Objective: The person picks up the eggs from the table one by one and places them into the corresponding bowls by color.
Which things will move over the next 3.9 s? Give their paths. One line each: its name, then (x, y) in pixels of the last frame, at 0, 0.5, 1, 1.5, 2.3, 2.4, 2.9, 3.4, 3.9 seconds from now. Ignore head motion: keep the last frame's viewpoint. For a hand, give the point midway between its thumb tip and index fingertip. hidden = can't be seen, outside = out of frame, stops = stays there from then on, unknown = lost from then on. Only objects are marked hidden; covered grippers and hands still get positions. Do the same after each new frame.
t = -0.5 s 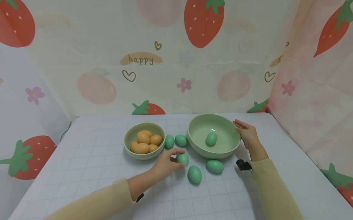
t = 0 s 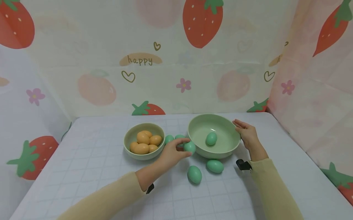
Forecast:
green egg: (189, 148) (201, 140) (213, 136) (222, 140) (222, 146) (221, 147) (219, 146) stops
left hand: (189, 143) (199, 137) (210, 135) (218, 140) (218, 147) (218, 148) (218, 147) (216, 143) (208, 138)

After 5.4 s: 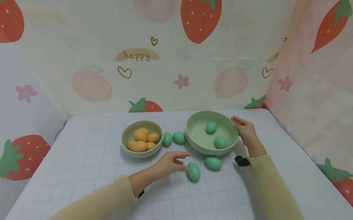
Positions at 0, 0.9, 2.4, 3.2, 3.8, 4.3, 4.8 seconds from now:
green egg: (193, 172) (194, 173) (194, 166) (197, 152) (201, 139) (205, 133) (209, 133)
left hand: (187, 158) (194, 167) (194, 162) (197, 148) (200, 136) (204, 131) (208, 131)

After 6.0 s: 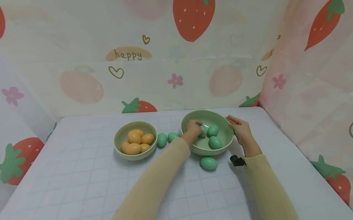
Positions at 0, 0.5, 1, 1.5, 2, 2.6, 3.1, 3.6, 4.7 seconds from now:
left hand: (199, 127) (198, 126) (197, 121) (195, 124) (191, 143) (196, 159) (202, 160) (207, 160) (203, 162)

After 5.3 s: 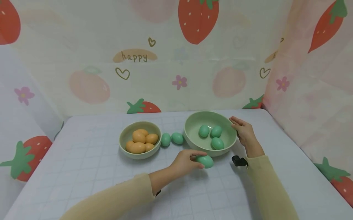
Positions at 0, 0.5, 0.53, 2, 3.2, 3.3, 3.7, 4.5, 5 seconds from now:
green egg: (205, 161) (206, 148) (206, 146) (209, 145) stops
left hand: (202, 158) (203, 144) (203, 143) (208, 143) (206, 140) (206, 140) (200, 132) (182, 134) (181, 138)

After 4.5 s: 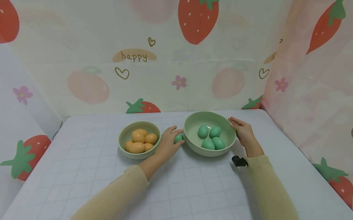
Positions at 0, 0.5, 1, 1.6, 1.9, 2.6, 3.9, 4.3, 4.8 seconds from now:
green egg: (178, 139) (178, 139) (178, 138) (179, 140) (179, 137) (179, 130) (197, 126) (201, 132) (204, 135)
left hand: (181, 134) (180, 138) (180, 137) (180, 138) (179, 136) (180, 127) (199, 129) (205, 132) (205, 132)

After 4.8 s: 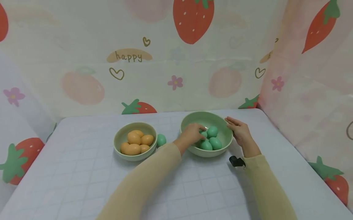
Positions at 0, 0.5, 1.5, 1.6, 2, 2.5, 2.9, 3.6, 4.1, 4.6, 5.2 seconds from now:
green egg: (161, 141) (161, 141) (161, 141) (161, 141) (161, 141) (161, 141) (161, 141) (168, 132) (172, 132) (175, 126) (192, 129)
left hand: (202, 132) (201, 133) (199, 126) (197, 124) (185, 127) (175, 136) (174, 137) (171, 130) (173, 129) (177, 123) (191, 128)

